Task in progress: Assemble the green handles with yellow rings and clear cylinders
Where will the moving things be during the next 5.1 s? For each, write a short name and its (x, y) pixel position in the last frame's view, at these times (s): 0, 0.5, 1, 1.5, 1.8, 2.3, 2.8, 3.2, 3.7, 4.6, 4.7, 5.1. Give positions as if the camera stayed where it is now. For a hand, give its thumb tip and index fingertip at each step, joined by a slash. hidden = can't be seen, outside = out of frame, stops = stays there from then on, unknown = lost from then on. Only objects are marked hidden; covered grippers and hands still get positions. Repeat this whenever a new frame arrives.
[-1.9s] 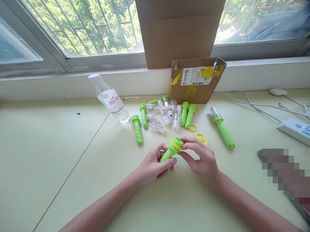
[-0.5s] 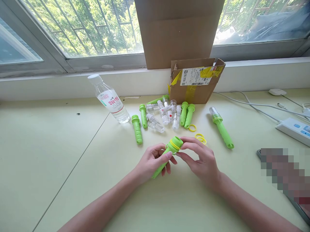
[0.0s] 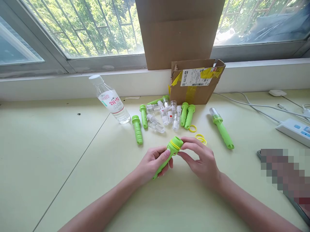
left hand: (172, 152)/(175, 162) (177, 157)/(176, 166) (178, 160)/(170, 156) (176, 155)/(177, 157) (174, 154)/(176, 160) (176, 155)/(169, 156) (173, 152)/(176, 157) (176, 157)/(166, 155) (173, 152)/(176, 152) (176, 155)/(171, 156) (175, 154)/(174, 155) (172, 152)/(174, 161)

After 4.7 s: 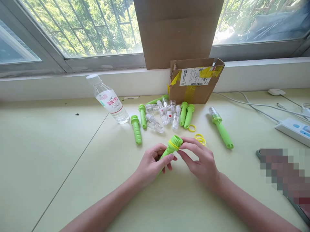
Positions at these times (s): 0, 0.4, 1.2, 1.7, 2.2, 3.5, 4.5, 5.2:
green plastic handle: (168, 153) (168, 153) (168, 153) (167, 153) (167, 153) (166, 155) (162, 159) (163, 159)
left hand: (174, 154)/(173, 155) (171, 152)/(173, 161) (172, 152)/(175, 158) (174, 154)/(170, 156) (174, 155)/(170, 154) (173, 153)/(171, 156) (164, 147)/(171, 160) (165, 148)/(172, 163)
right hand: (181, 150)/(179, 150) (180, 152)/(178, 149) (181, 151)/(178, 150) (181, 152)/(178, 150) (180, 153)/(178, 151) (180, 154)/(178, 150) (183, 155)/(179, 144) (180, 158)/(172, 149)

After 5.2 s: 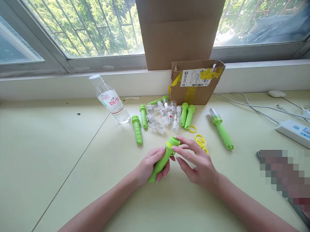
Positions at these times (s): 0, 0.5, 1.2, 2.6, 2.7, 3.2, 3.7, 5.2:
green plastic handle: (163, 159) (167, 164) (173, 154) (190, 146) (189, 147) (190, 145) (191, 147) (199, 138)
yellow ring: (170, 146) (167, 144) (168, 150) (188, 144) (187, 145) (187, 142) (187, 142) (197, 132)
white insert with red dot: (170, 116) (170, 116) (170, 116) (172, 115) (172, 115) (175, 125) (183, 134) (196, 117)
left hand: (166, 148)/(172, 162) (171, 150)/(174, 150) (177, 159)/(173, 153) (170, 123)/(174, 115) (171, 122)/(174, 114) (168, 117)/(180, 117) (186, 136)/(188, 129) (180, 127)/(178, 123)
right hand: (181, 158)/(173, 149) (178, 157)/(172, 143) (177, 160)/(171, 143) (187, 147)/(194, 154) (187, 147)/(194, 154) (188, 146)/(195, 153) (186, 145)/(190, 149) (194, 140)/(196, 146)

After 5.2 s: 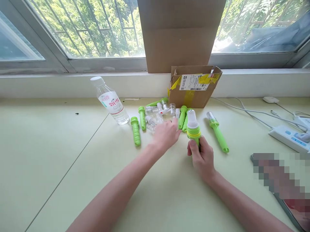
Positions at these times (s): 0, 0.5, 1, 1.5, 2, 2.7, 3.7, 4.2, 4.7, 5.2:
green plastic handle: (195, 140) (192, 143) (186, 146) (187, 145) (184, 146) (184, 146) (187, 141) (185, 143) (158, 152) (162, 149)
yellow ring: (194, 135) (188, 136) (181, 141) (182, 137) (176, 138) (174, 136) (183, 132) (189, 130) (166, 151) (170, 148)
white insert with red dot: (192, 120) (183, 122) (174, 132) (176, 125) (167, 127) (166, 127) (177, 119) (193, 114) (176, 150) (178, 151)
clear cylinder cap: (173, 122) (154, 104) (169, 126) (173, 120) (164, 124) (163, 124) (175, 116) (194, 112) (177, 149) (179, 150)
left hand: (178, 130)/(176, 126) (157, 101)/(156, 102) (176, 125)/(174, 129) (182, 128)/(175, 123) (175, 126)/(173, 121) (172, 125)/(170, 118) (185, 118)/(182, 117) (201, 137)/(196, 137) (159, 154)/(162, 151) (161, 147)/(169, 140)
right hand: (190, 142)/(192, 148) (186, 143)/(188, 148) (181, 146)/(181, 146) (182, 147)/(187, 142) (181, 148)/(183, 145) (180, 149)/(182, 143) (188, 146)/(185, 149) (187, 146)/(183, 149) (183, 150)/(177, 142) (176, 153)/(174, 144)

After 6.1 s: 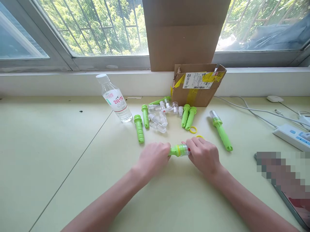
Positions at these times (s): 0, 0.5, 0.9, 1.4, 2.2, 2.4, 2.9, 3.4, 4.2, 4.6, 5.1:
green plastic handle: (170, 151) (170, 152) (168, 150) (169, 150) (172, 153) (171, 149) (174, 150) (174, 147) (190, 135) (210, 125) (207, 127)
yellow ring: (178, 150) (181, 149) (179, 148) (177, 150) (182, 150) (180, 149) (184, 147) (182, 146) (193, 123) (206, 115) (204, 119)
white insert with red dot: hidden hidden hidden hidden hidden hidden hidden hidden (196, 113) (202, 107) (202, 114)
clear cylinder cap: (187, 150) (190, 148) (188, 147) (186, 149) (190, 147) (189, 148) (192, 144) (190, 145) (196, 113) (202, 107) (202, 114)
left hand: (162, 152)/(163, 156) (164, 156)/(162, 161) (163, 154)/(161, 157) (161, 152)/(162, 154) (172, 160)/(165, 163) (165, 152)/(166, 156) (171, 158)/(168, 160) (166, 151)/(166, 153) (192, 148)/(189, 134) (207, 171)/(207, 150) (205, 173)/(205, 156)
right hand: (190, 143)/(191, 150) (191, 139)/(194, 147) (194, 141)/(193, 147) (194, 147)/(192, 150) (195, 137)/(195, 144) (198, 145)/(195, 148) (194, 134)/(198, 143) (198, 143)/(196, 145) (189, 132)/(186, 127) (207, 128)/(205, 122) (209, 131)/(208, 120)

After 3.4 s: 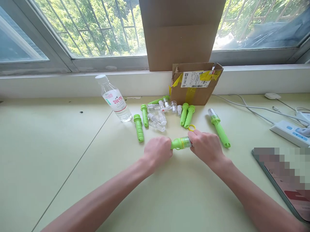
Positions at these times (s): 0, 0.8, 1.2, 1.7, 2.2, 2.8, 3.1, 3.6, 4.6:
green plastic handle: (172, 144) (187, 132) (207, 123) (205, 124) (204, 126) (203, 126) (214, 130) stops
yellow ring: (180, 143) (190, 120) (203, 113) (202, 117) (202, 119) (201, 117) (206, 118) stops
white insert with red dot: hidden (193, 111) (199, 105) (199, 112) (199, 115) (199, 112) (202, 112) stops
clear cylinder cap: (188, 142) (193, 111) (199, 105) (199, 112) (199, 115) (199, 112) (202, 112) stops
green plastic handle: (189, 117) (189, 117) (189, 117) (189, 117) (189, 117) (189, 117) (189, 117) (191, 112) (170, 135)
yellow ring: (191, 128) (191, 128) (191, 128) (191, 128) (191, 128) (191, 128) (191, 128) (193, 134) (193, 132)
left hand: (165, 148)/(165, 150) (190, 145)/(187, 131) (205, 167)/(204, 147) (203, 168)/(203, 152) (203, 168)/(200, 155) (198, 161)/(197, 152) (186, 136)/(187, 133) (190, 118)/(190, 120) (163, 143)/(164, 138)
right hand: (196, 140)/(194, 142) (187, 129)/(184, 125) (205, 125)/(203, 119) (207, 129)/(205, 117) (207, 129)/(203, 124) (200, 126)/(200, 124) (196, 129)/(195, 128) (192, 134)/(190, 134) (194, 132)/(191, 132)

